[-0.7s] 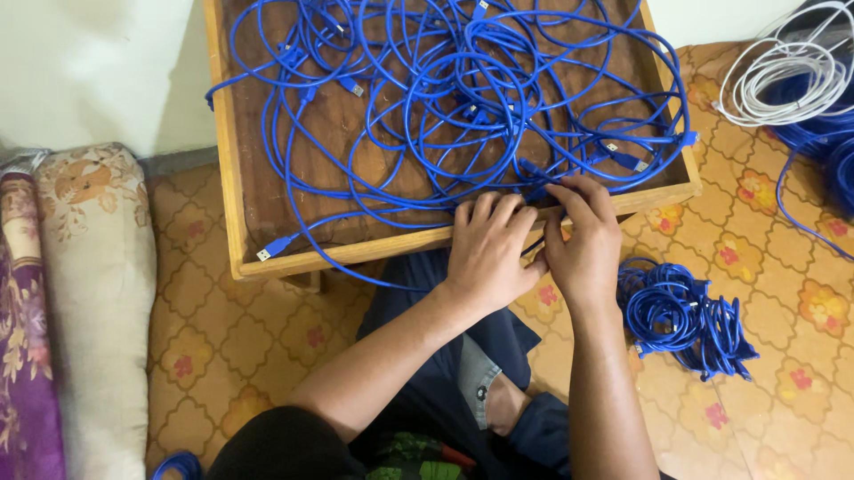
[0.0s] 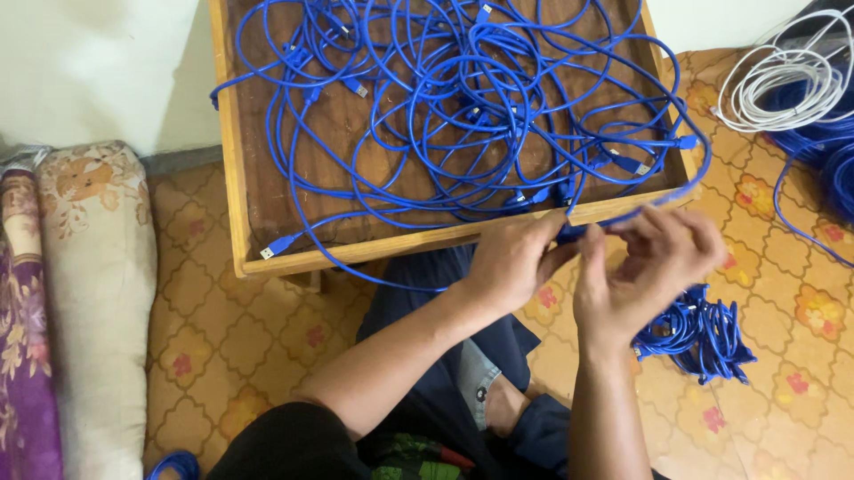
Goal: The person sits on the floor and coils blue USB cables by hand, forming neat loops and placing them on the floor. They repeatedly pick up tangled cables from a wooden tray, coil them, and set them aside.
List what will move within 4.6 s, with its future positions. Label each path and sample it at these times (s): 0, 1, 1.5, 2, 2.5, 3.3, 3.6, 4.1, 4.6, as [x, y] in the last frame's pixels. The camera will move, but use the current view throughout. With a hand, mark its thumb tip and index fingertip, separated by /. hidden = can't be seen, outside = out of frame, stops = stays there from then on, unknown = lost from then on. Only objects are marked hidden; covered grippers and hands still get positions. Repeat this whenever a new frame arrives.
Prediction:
blue USB cable: [600, 224] [641, 245] [581, 246] [664, 213] [654, 230] [573, 213] [597, 216] [684, 184] [631, 241]
left hand: [576, 251]/[576, 219] [614, 266]/[601, 295] [574, 182]/[610, 202] [626, 264]/[625, 274] [570, 203]/[624, 213] [572, 51]/[623, 64] [624, 142]/[655, 188] [629, 336]/[617, 334] [594, 220]/[646, 227]
right hand: [596, 226]/[639, 223] [631, 277]/[611, 227] [569, 307]/[573, 321] [663, 215]/[625, 199] [655, 255]/[632, 260] [579, 333]/[587, 336] [609, 299]/[590, 275] [701, 185]/[656, 173] [628, 263]/[611, 258]

